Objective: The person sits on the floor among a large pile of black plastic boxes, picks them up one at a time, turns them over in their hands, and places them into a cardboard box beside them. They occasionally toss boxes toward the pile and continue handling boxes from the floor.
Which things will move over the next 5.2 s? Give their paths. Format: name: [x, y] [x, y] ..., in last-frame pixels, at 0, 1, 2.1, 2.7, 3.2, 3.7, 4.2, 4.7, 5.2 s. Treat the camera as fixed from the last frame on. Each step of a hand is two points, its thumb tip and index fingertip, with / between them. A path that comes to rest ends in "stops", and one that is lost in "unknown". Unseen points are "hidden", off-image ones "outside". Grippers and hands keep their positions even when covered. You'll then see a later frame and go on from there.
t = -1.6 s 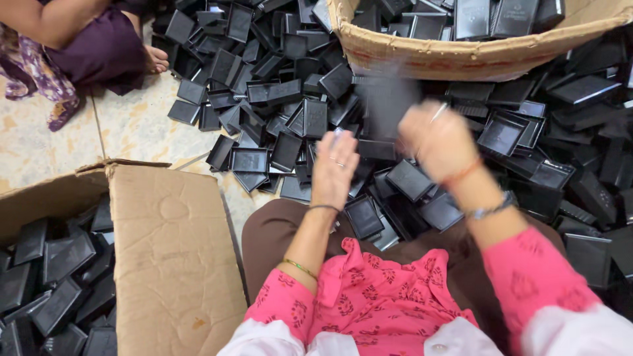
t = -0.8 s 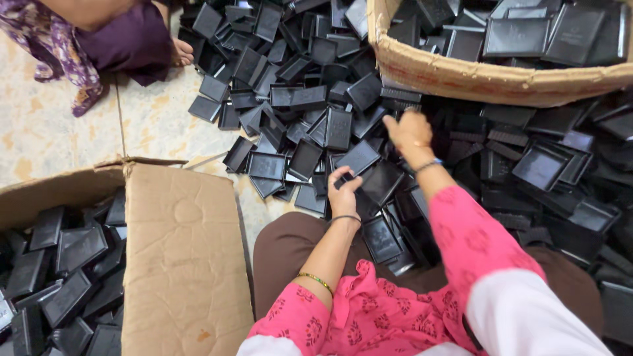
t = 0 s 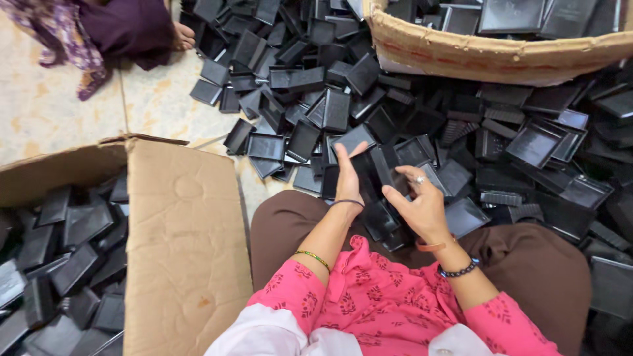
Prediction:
black plastic box: hidden hidden [377, 201] [404, 181] [393, 185] [410, 116] hidden hidden hidden
black plastic box: hidden hidden hidden hidden hidden hidden hidden [250, 169] [285, 171]
left hand: [345, 147]/[372, 147] [336, 144]/[353, 143] [382, 169]/[382, 166] [389, 161]/[400, 165] [378, 156]/[393, 152] [360, 140]/[372, 142] [355, 145]/[339, 142] [246, 148]/[232, 142] [302, 151]/[305, 152]
right hand: [385, 193]/[395, 173] [461, 93]/[455, 99] [491, 179]/[498, 147] [396, 196]/[423, 167] [387, 199]/[401, 174] [417, 160]/[421, 157] [382, 132]/[383, 129] [294, 146]/[289, 124] [309, 158]/[301, 143]

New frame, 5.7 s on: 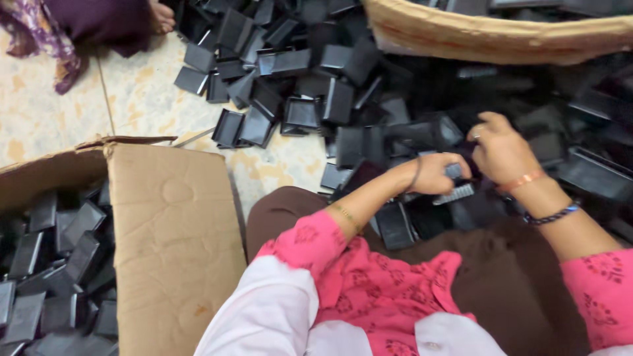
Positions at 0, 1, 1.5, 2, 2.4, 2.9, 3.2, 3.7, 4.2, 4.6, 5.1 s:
black plastic box: [457, 171] [342, 180] [404, 163] [478, 209] [425, 205] [430, 217] [422, 209] [403, 218] hidden hidden hidden
left hand: [448, 190]/[466, 177] [359, 177]/[364, 181] [418, 130]/[418, 127] [492, 175]/[493, 169] [437, 171]/[435, 170] [418, 180]/[427, 187] [386, 159]/[424, 160] [415, 207]/[417, 175] [366, 127]/[373, 126] [405, 145]/[409, 131] [368, 133]/[404, 134]
right hand: [481, 147]/[473, 136] [432, 167]/[435, 166] [626, 245]/outside [534, 242]/[582, 236] [549, 141]/[579, 131] [432, 226]/[466, 193] [418, 231]/[433, 199] [417, 232]/[412, 216] [439, 149]/[471, 146] [403, 194]/[422, 177] [393, 195]/[411, 165]

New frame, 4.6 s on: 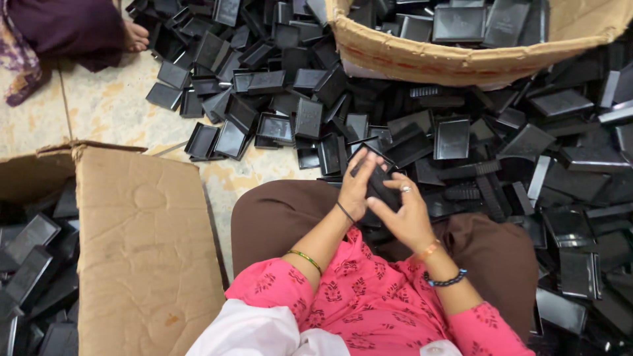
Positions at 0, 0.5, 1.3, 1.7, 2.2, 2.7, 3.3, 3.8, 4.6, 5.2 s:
black plastic box: [379, 184] [371, 181] [369, 183] [365, 195] [371, 196] [393, 79] hidden hidden hidden hidden
black plastic box: hidden hidden hidden hidden hidden hidden [333, 160] [332, 166] [349, 162] [350, 153]
left hand: [373, 159]/[375, 149] [339, 149]/[371, 151] [336, 148]/[370, 153] [341, 154]/[366, 166] [345, 154]/[372, 171] [284, 125]/[303, 121] [327, 138]/[319, 133] [323, 130]/[328, 135] [311, 132]/[345, 132] [349, 136]/[349, 124]
right hand: [373, 203]/[389, 186] [364, 203]/[379, 176] [369, 212]/[377, 185] [357, 230]/[371, 194] [366, 212]/[372, 182] [404, 91]/[400, 110] [359, 154]/[358, 158] [400, 165]/[421, 159] [345, 182]/[354, 158] [369, 157]/[365, 154]

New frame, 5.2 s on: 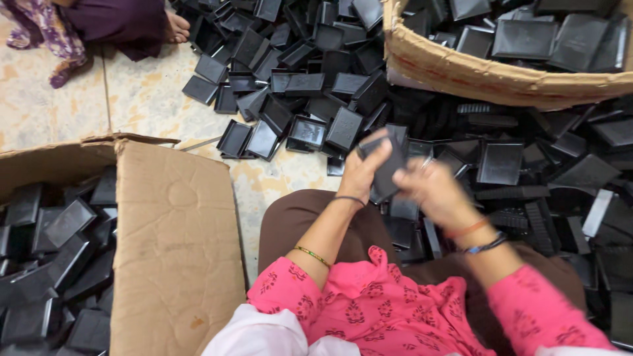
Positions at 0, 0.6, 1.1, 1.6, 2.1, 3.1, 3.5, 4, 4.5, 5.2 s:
black plastic box: [385, 164] [499, 17] [499, 17] [499, 17] [499, 17] [499, 17] hidden hidden hidden hidden
black plastic box: hidden hidden [324, 166] [408, 161] [390, 178] hidden hidden hidden hidden hidden
black plastic box: hidden hidden hidden hidden hidden [342, 160] [356, 160] [350, 165] [339, 170] [356, 177]
left hand: [385, 147]/[385, 133] [365, 153]/[342, 147] [305, 143]/[301, 142] [396, 154]/[402, 158] [356, 137]/[389, 142] [316, 137]/[322, 139] [347, 134]/[333, 124] [344, 139]/[338, 138] [325, 142]/[317, 143] [346, 149]/[340, 150]
right hand: [405, 171]/[400, 166] [365, 182]/[364, 183] [326, 182]/[323, 172] [435, 177]/[428, 180] [385, 193]/[398, 166] [365, 140]/[368, 117] [373, 133]/[369, 140] [396, 148]/[398, 148] [354, 134]/[348, 119] [349, 104]/[350, 98]

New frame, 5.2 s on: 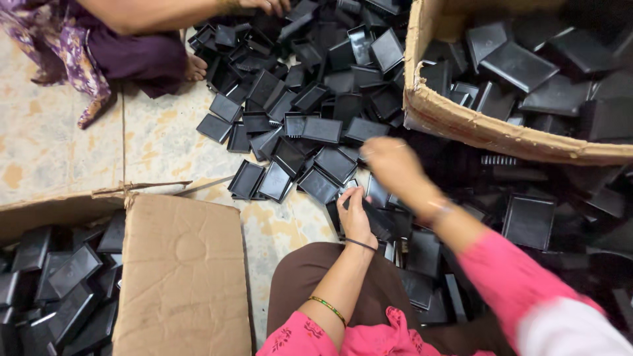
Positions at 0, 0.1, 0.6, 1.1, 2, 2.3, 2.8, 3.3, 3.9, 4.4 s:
black plastic box: [369, 218] [364, 217] [366, 212] [379, 220] [412, 249] hidden hidden hidden hidden hidden
black plastic box: hidden hidden hidden hidden hidden [486, 285] [470, 269] [436, 221] [419, 250] [421, 263]
left hand: [359, 189]/[353, 189] [358, 190]/[351, 189] [362, 188]/[357, 186] [349, 182]/[381, 188] [420, 239]/[417, 206] [344, 180]/[361, 171] [429, 227]/[441, 217] [401, 210]/[396, 213] [373, 191]/[402, 194] [378, 194]/[390, 215]
right hand: [363, 151]/[365, 144] [356, 162]/[352, 152] [481, 246]/[465, 223] [464, 260]/[490, 243] [424, 266]/[419, 249] [529, 155]/[542, 148] [481, 253]/[465, 234] [438, 222]/[437, 217] [406, 252]/[419, 224] [409, 269]/[418, 252]

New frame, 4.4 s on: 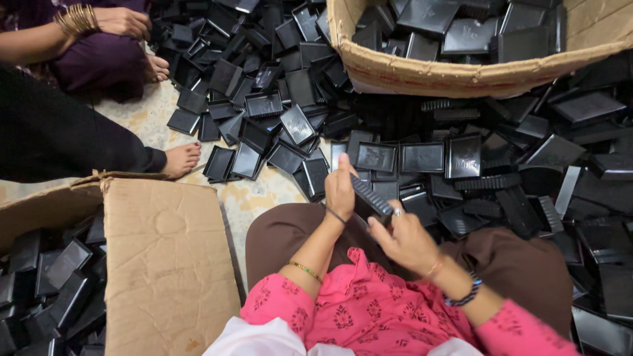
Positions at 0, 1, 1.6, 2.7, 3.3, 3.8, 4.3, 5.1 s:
steel water bottle: hidden [167, 17] outside outside outside outside outside hidden
black plastic box: hidden [380, 191] [384, 216] [339, 201] hidden hidden [321, 216] [386, 240]
left hand: [340, 157]/[357, 177] [362, 166]/[365, 160] [399, 193]/[378, 178] [345, 193]/[348, 181] unknown
right hand: [372, 216]/[380, 201] [380, 182]/[382, 166] [130, 61]/outside outside outside outside [604, 323]/outside [524, 168]/[520, 163]

